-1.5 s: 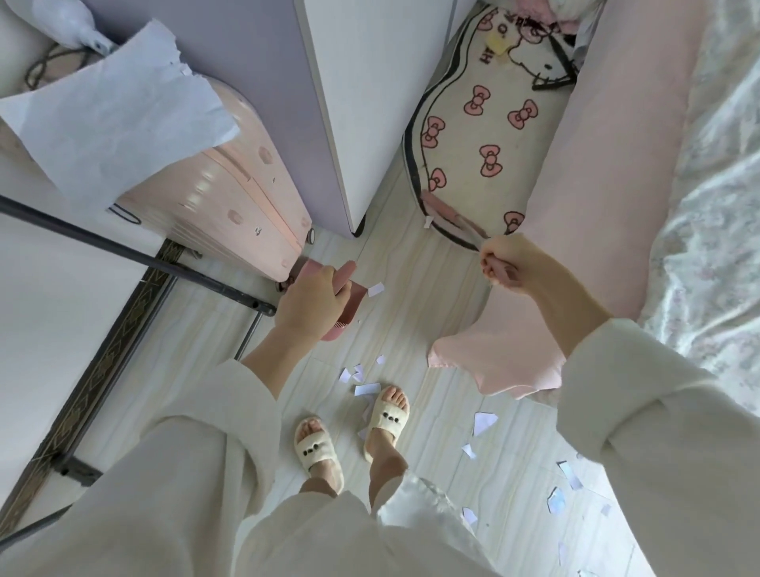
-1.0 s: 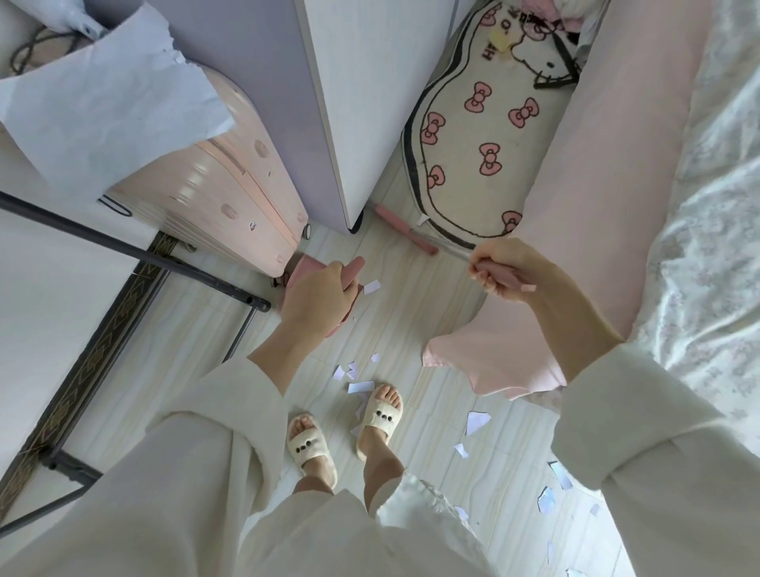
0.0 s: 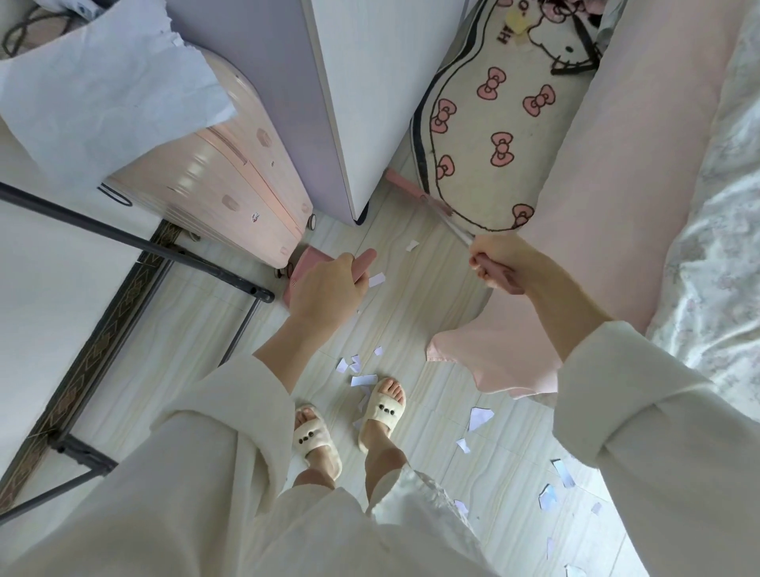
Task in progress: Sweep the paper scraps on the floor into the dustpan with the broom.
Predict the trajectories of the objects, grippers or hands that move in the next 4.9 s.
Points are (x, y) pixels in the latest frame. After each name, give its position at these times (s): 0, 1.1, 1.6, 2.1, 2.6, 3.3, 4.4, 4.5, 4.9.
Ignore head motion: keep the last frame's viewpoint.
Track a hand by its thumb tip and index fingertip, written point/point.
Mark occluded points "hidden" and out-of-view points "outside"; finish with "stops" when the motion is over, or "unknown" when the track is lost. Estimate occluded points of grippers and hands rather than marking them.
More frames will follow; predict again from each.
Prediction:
pink broom with metal handle: (455, 227) (325, 497) outside outside outside outside outside outside outside
pink long-handled dustpan: (318, 276) (187, 492) outside outside outside outside outside outside outside
pile of paper scraps: (360, 374) (286, 485) outside outside outside outside outside stops
left hand: (362, 268)/(347, 273) (212, 452)/(200, 449) outside outside outside outside outside outside outside
right hand: (472, 253)/(475, 252) (341, 574)/(338, 558) outside outside outside outside outside outside outside

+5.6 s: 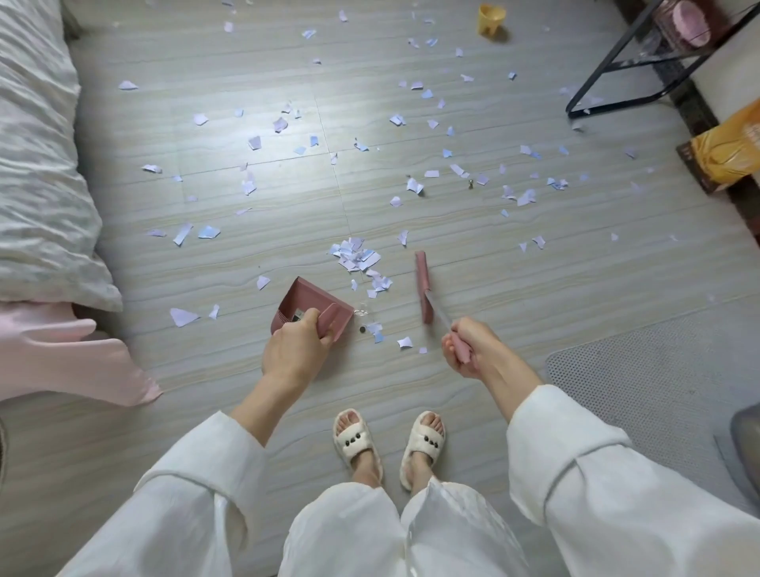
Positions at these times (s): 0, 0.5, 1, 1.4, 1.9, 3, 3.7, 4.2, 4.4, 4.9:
pink broom with metal handle: (441, 313) (385, 327) (394, 280) (439, 233) (411, 208) (377, 238) (361, 241) (358, 233) (368, 253) (347, 235)
pink long-handled dustpan: (312, 312) (285, 317) (295, 316) (327, 284) (345, 237) (291, 257) (271, 265) (273, 269) (272, 271) (268, 274)
pile of paper scraps: (355, 255) (355, 255) (355, 255) (355, 255) (356, 261) (316, 307) (304, 309) stops
left hand: (325, 324)/(313, 328) (296, 317)/(286, 326) (295, 311)/(288, 318) (325, 274)/(319, 285) (336, 210)/(328, 217) (273, 239)/(263, 249) (245, 259)/(235, 268) (261, 258)/(252, 265) (257, 270)/(245, 275) (245, 267)/(234, 275)
right hand: (454, 341)/(448, 333) (377, 339)/(376, 332) (411, 298)/(410, 293) (453, 256)/(445, 254) (437, 219)/(434, 225) (406, 253)/(407, 254) (385, 258)/(385, 262) (392, 250)/(391, 252) (393, 273)/(389, 273) (377, 252)/(375, 254)

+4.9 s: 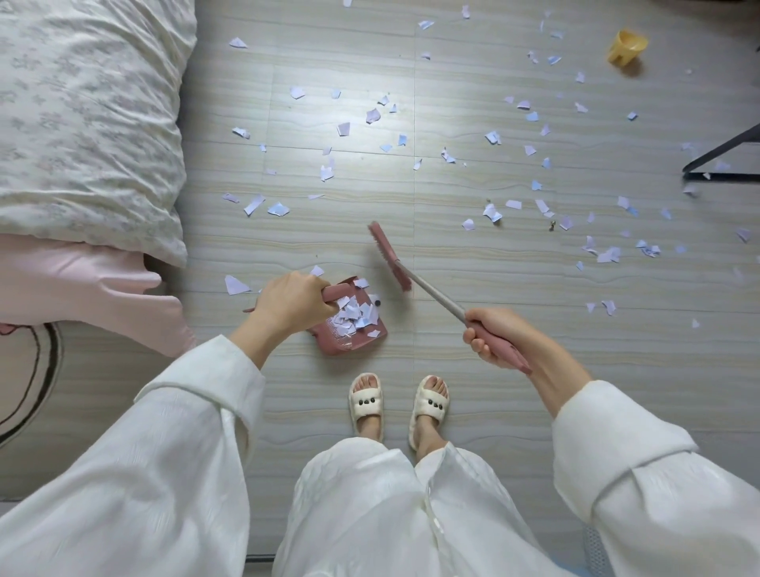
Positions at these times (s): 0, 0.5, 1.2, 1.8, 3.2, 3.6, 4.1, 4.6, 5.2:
pink broom with metal handle: (437, 295) (399, 306) (403, 289) (393, 290) (207, 293) (199, 310) (198, 304) (188, 329) (233, 322)
pink long-handled dustpan: (347, 315) (329, 320) (315, 325) (321, 320) (150, 372) (140, 368) (135, 368) (139, 380) (141, 408)
pile of paper scraps: (354, 316) (333, 322) (328, 330) (340, 329) (214, 357) (209, 355) (206, 355) (215, 362) (217, 382)
left hand: (326, 300)/(315, 310) (310, 300)/(298, 309) (302, 310)/(296, 317) (323, 315)/(311, 324) (114, 347)/(112, 364) (100, 345)/(99, 362) (109, 363)/(98, 389) (108, 384)/(101, 403) (116, 403)/(108, 427)
right hand: (463, 322)/(462, 326) (441, 312)/(446, 320) (437, 309)/(436, 316) (429, 303)/(431, 311) (239, 295)/(232, 302) (242, 287)/(254, 296) (230, 300)/(229, 309) (237, 306)/(242, 313) (266, 318)/(267, 327)

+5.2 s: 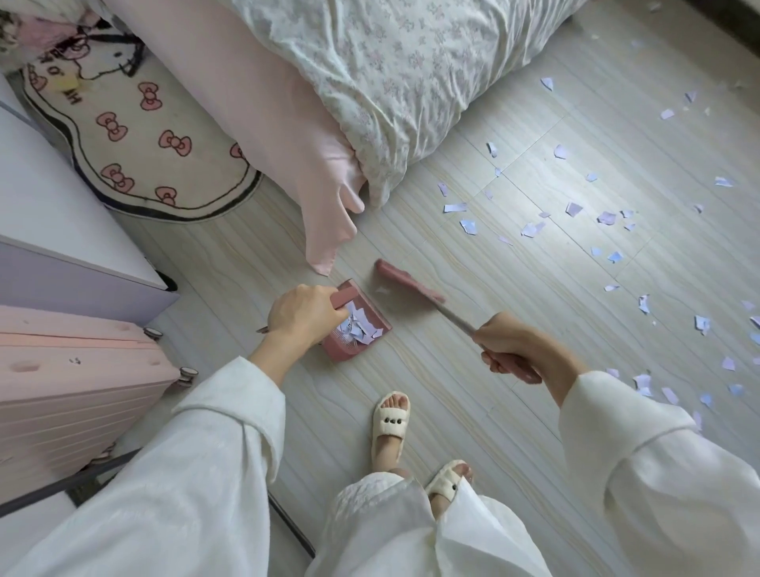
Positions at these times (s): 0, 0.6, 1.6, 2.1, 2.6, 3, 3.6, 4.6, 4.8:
pink broom with metal handle: (455, 319) (454, 314) (448, 296) (459, 301) (450, 300) (463, 297) (448, 303) (435, 302) (435, 301)
pink long-handled dustpan: (351, 321) (357, 330) (369, 320) (382, 308) (384, 311) (384, 311) (377, 315) (370, 311) (368, 313)
pile of paper scraps: (357, 326) (364, 337) (375, 328) (389, 318) (388, 321) (387, 319) (383, 326) (377, 324) (376, 323)
left hand: (340, 302)/(326, 316) (353, 311)/(342, 320) (361, 308)/(353, 309) (376, 297)/(369, 295) (385, 285)/(372, 288) (380, 289)/(368, 291) (385, 294)/(372, 298) (374, 297)/(362, 299) (366, 297)/(357, 298)
right hand: (484, 340)/(476, 346) (481, 337)/(475, 341) (477, 323)/(475, 330) (489, 337)/(486, 339) (488, 314)/(489, 323) (494, 325)/(494, 331) (493, 319)/(500, 329) (465, 333)/(464, 338) (467, 332)/(466, 339)

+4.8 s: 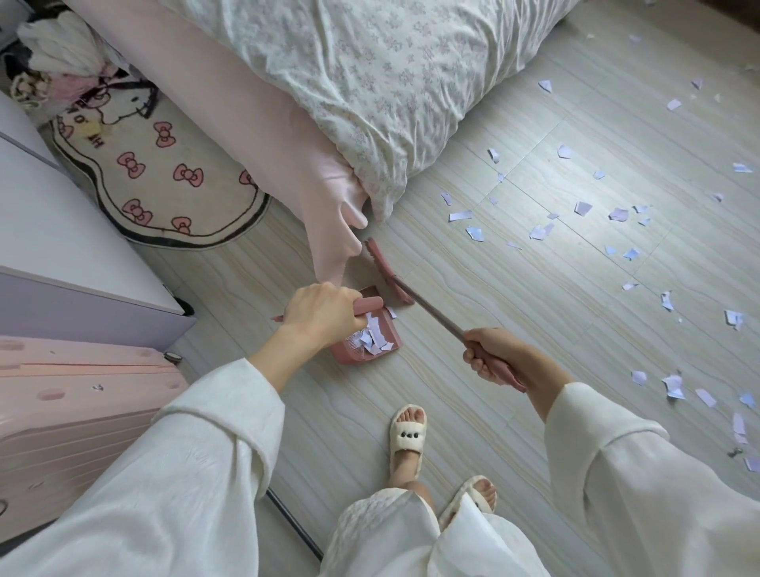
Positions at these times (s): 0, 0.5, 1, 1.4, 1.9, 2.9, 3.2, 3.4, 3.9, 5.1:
pink broom with metal handle: (432, 310) (437, 307) (450, 312) (448, 315) (400, 323) (500, 378) (724, 497) outside outside outside
pink long-handled dustpan: (365, 326) (365, 328) (363, 323) (344, 335) (336, 342) (419, 372) (601, 434) outside outside outside
pile of paper scraps: (373, 335) (372, 335) (372, 333) (353, 348) (343, 350) (421, 382) (599, 447) (758, 526) outside outside
left hand: (361, 310)/(352, 313) (354, 316)/(341, 320) (361, 324)/(347, 324) (344, 321)/(336, 322) (333, 324)/(324, 328) (421, 351)/(403, 350) (620, 420)/(583, 411) outside/(741, 484) outside outside
right hand: (466, 340)/(466, 347) (485, 321)/(489, 329) (485, 342)/(486, 350) (487, 346)/(485, 351) (458, 332)/(463, 345) (561, 412)/(561, 423) outside outside outside outside

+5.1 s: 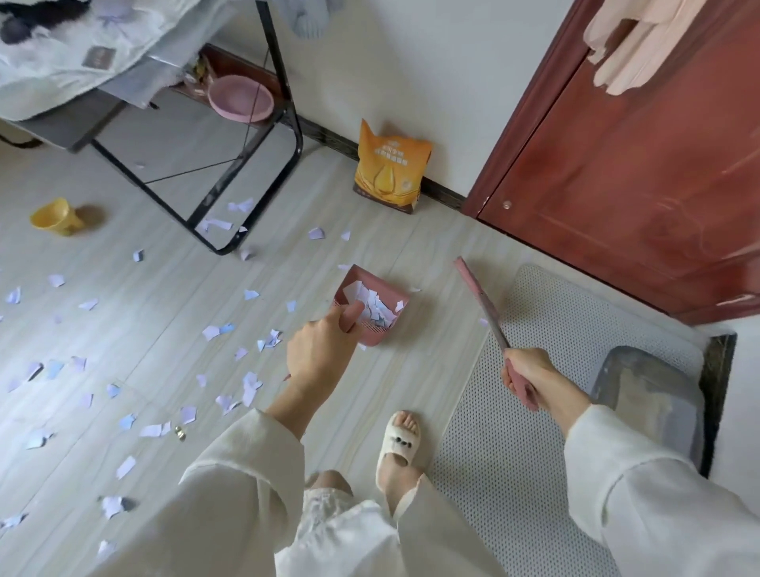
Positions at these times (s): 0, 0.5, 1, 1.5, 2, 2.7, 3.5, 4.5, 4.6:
pink broom with metal handle: (495, 327) (485, 294) (503, 295) (485, 293) (333, 283) (283, 197) (232, 178) (192, 329) (176, 367)
pink long-handled dustpan: (369, 305) (370, 275) (398, 257) (387, 251) (225, 255) (129, 263) (133, 264) (80, 404) (60, 451)
pile of paper scraps: (372, 305) (375, 277) (399, 257) (389, 250) (228, 253) (130, 262) (136, 263) (85, 399) (68, 444)
left hand: (344, 320)/(334, 340) (361, 276)/(348, 295) (375, 267)/(365, 283) (355, 259)/(342, 277) (221, 256)/(215, 282) (129, 294)/(128, 314) (130, 294)/(134, 307) (66, 437)/(74, 449) (50, 479)/(56, 495)
right hand: (513, 359)/(501, 373) (518, 330)/(515, 341) (523, 324)/(520, 327) (501, 317)/(491, 319) (364, 297)/(358, 300) (304, 214)/(298, 213) (267, 184)/(262, 187) (234, 326)/(228, 331) (216, 356)/(212, 361)

